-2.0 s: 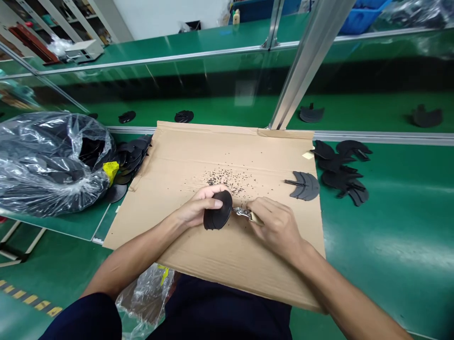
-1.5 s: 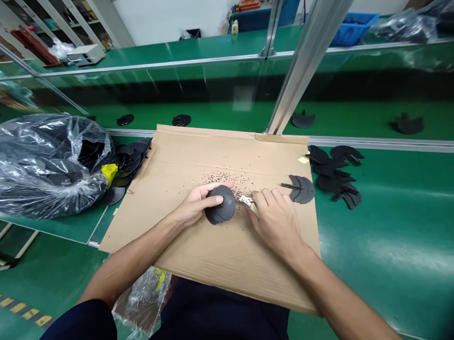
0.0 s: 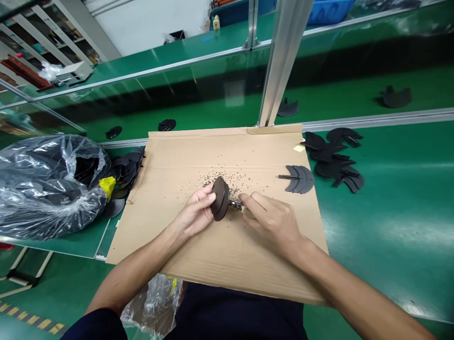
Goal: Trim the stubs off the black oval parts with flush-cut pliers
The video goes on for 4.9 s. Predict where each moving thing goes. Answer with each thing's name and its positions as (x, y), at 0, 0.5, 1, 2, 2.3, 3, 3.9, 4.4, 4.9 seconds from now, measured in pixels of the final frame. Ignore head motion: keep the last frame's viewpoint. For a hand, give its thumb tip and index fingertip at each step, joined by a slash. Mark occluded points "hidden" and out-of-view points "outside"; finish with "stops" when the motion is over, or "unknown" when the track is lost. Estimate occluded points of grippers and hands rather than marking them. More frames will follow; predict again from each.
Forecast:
flush-cut pliers with cream handles: (240, 206) (246, 199) (242, 209) (243, 206) (241, 210) (243, 201) (243, 207) (258, 197) (250, 196)
black layered oval part: (220, 198) (223, 214) (222, 190) (214, 125) (214, 127) (198, 125) stops
black curved part with stem: (287, 109) (287, 109) (287, 109) (287, 109) (287, 109) (287, 109) (286, 113) (240, 156) (220, 234)
left hand: (220, 194)/(221, 185) (225, 209)/(230, 192) (219, 189)/(216, 181) (207, 123)/(213, 122) (214, 119)/(217, 120) (267, 114)/(263, 114) (265, 114)/(260, 115) (219, 148)/(217, 146) (197, 186)/(203, 179)
right hand: (247, 205)/(238, 200) (248, 201)/(244, 191) (236, 215)/(232, 202) (249, 207)/(241, 197) (246, 212)/(240, 202) (245, 205)/(243, 193) (251, 207)/(244, 201) (252, 196)/(249, 195) (232, 202)/(241, 204)

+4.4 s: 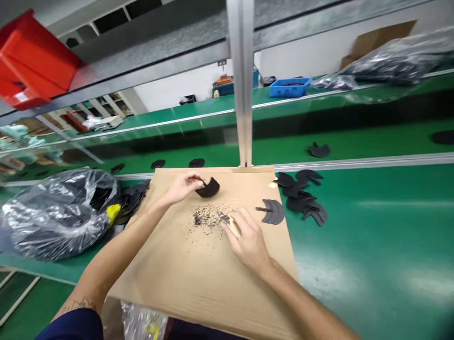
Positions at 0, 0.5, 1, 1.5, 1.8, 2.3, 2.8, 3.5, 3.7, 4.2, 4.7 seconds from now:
flush-cut pliers with cream handles: (229, 223) (223, 222) (229, 212) (230, 218) (225, 224) (225, 228) (223, 229) (223, 233) (222, 239) (220, 242) (223, 235)
black curved part with stem: (208, 189) (196, 242) (199, 228) (202, 230) (197, 234) (197, 235) (196, 234) (194, 232) (191, 231) (190, 233) (188, 228)
flat black oval piece: hidden hidden (136, 196) (194, 206) (192, 214) (204, 228) (204, 231) (202, 231) (198, 232) (198, 236) (196, 229)
left hand: (203, 182)/(203, 181) (184, 213)/(189, 208) (133, 197)/(134, 201) (189, 205)/(189, 199) (192, 214)/(194, 206) (206, 232)/(210, 217) (208, 236)/(211, 222) (207, 235)/(205, 216) (203, 238)/(210, 224) (203, 238)/(209, 230) (202, 236)/(206, 227)
right hand: (225, 221)/(222, 221) (208, 227)/(217, 229) (212, 214)/(222, 219) (213, 227)/(220, 222) (210, 232)/(216, 228) (205, 234)/(211, 227) (205, 235)/(210, 231) (209, 233)/(213, 234) (210, 236)/(209, 238) (208, 238)/(206, 241) (207, 236)/(209, 233)

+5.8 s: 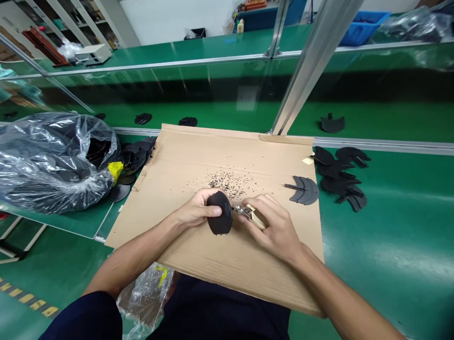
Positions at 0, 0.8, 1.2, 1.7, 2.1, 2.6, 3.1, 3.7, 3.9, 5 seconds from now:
flush-cut pliers with cream handles: (250, 214) (251, 215) (255, 202) (249, 205) (247, 210) (247, 208) (247, 207) (248, 205) (252, 202) (249, 214)
black curved part with stem: (219, 214) (217, 214) (225, 216) (217, 186) (225, 196) (224, 198) (224, 198) (222, 197) (220, 220) (235, 196)
flat black oval piece: (219, 207) (219, 206) (224, 208) (216, 184) (223, 194) (223, 196) (223, 196) (220, 195) (223, 207) (232, 194)
left hand: (224, 212)/(227, 205) (223, 209)/(227, 207) (232, 213)/(240, 197) (217, 181)/(217, 169) (227, 191)/(229, 181) (230, 196)/(231, 189) (229, 195)/(230, 188) (224, 191)/(225, 184) (228, 205)/(236, 193) (222, 179)/(226, 188)
right hand: (240, 214)/(240, 207) (250, 209)/(247, 212) (257, 197)/(254, 189) (249, 206)/(247, 188) (247, 208)/(242, 197) (251, 206)/(245, 196) (252, 206)/(246, 197) (254, 203)/(249, 198) (254, 200)/(253, 193) (247, 209)/(245, 200)

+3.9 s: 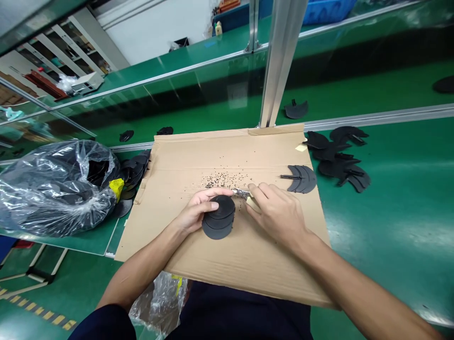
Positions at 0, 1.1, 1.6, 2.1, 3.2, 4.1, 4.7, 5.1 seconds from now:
flush-cut pliers with cream handles: (248, 197) (244, 210) (247, 204) (243, 207) (271, 190) (265, 187) (261, 193) (253, 201)
black curved part with stem: (219, 220) (230, 194) (211, 126) (213, 124) (192, 125) stops
flat black oval piece: (221, 207) (226, 193) (208, 125) hidden (191, 125) stops
black curved part with stem: (296, 110) (296, 110) (296, 110) (296, 110) (232, 145) (242, 192) (238, 208) (236, 216)
flat black oval piece: hidden hidden hidden hidden hidden (140, 158) (220, 182) (226, 202)
left hand: (222, 204)/(230, 191) (211, 179)/(219, 188) (204, 125)/(208, 124) (234, 112)/(232, 111) (226, 144)/(220, 138) (141, 164)/(145, 168) (215, 181)/(212, 167) (222, 199)/(230, 185)
right hand: (249, 196)/(249, 189) (241, 205)/(239, 196) (246, 201)/(245, 192) (243, 211)/(242, 200) (262, 187)/(256, 181) (244, 187)/(254, 191) (241, 196)/(248, 197) (235, 203)/(242, 205)

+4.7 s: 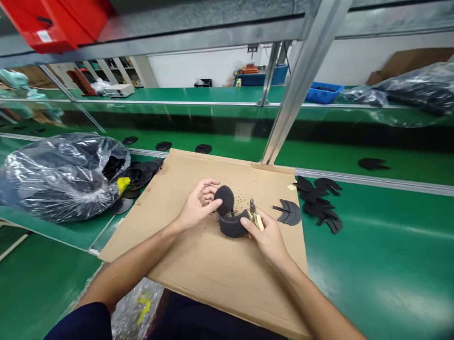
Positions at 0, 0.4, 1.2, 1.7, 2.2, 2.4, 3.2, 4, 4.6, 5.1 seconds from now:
flush-cut pliers with cream handles: (255, 215) (248, 221) (248, 222) (248, 224) (249, 233) (246, 235) (249, 234) (241, 250) (258, 208) (256, 213)
black curved part with stem: (233, 226) (228, 232) (227, 228) (226, 226) (229, 224) (227, 227) (223, 227) (216, 245) (224, 232) (239, 266)
flat black oval piece: (223, 199) (225, 218) (224, 221) (223, 220) (225, 221) (222, 225) (219, 227) (212, 245) (222, 226) (234, 260)
left hand: (220, 198)/(218, 186) (222, 214)/(231, 204) (223, 219)/(235, 207) (226, 219)/(231, 201) (226, 223)/(234, 217) (225, 225)/(235, 217) (211, 211)/(235, 220) (226, 242)/(230, 243) (225, 228)/(229, 227) (237, 264)/(250, 259)
right hand: (240, 215)/(243, 217) (233, 220)/(237, 223) (232, 218)/(236, 221) (235, 220)/(237, 223) (237, 227)/(235, 225) (237, 229)/(232, 227) (234, 229)/(232, 229) (229, 241)/(226, 244) (256, 207)/(248, 209) (242, 229)/(244, 204)

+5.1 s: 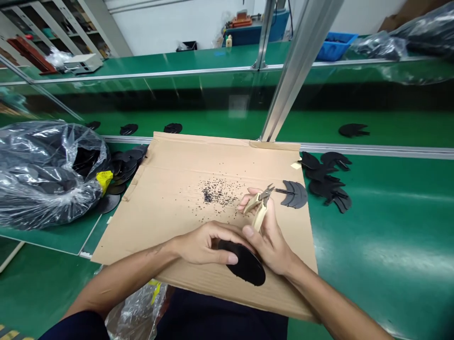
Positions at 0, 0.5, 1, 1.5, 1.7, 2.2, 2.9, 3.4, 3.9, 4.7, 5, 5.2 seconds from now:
flush-cut pliers with cream handles: (260, 204) (234, 211) (232, 212) (231, 210) (231, 208) (242, 200) (241, 201) (241, 202) (234, 209) (234, 210) (240, 203) (242, 202)
black curved part with stem: (243, 263) (202, 199) (202, 199) (204, 198) (204, 198) (218, 213) (206, 197) (210, 193) (211, 196) (210, 201) (207, 211) (217, 218)
flat black oval piece: (237, 257) (203, 196) (203, 196) (204, 195) (204, 195) (211, 207) (204, 195) (207, 193) (209, 196) (208, 199) (209, 203) (214, 210)
left hand: (241, 263)/(255, 255) (207, 189)/(211, 182) (207, 189)/(210, 182) (209, 188)/(210, 182) (209, 187)/(208, 181) (220, 202)/(222, 189) (203, 185)/(205, 186) (209, 190)/(208, 178) (213, 194)/(215, 185) (214, 196)/(216, 186) (212, 203)/(219, 190) (218, 209)/(226, 191)
right hand: (244, 224)/(244, 193) (235, 220)/(232, 197) (234, 222)/(228, 201) (238, 217)/(228, 202) (239, 216)/(228, 202) (249, 203)/(242, 189) (245, 204)/(243, 189) (243, 206)/(241, 188) (237, 214)/(233, 197) (239, 216)/(230, 201) (246, 207)/(239, 194) (247, 206)/(241, 192)

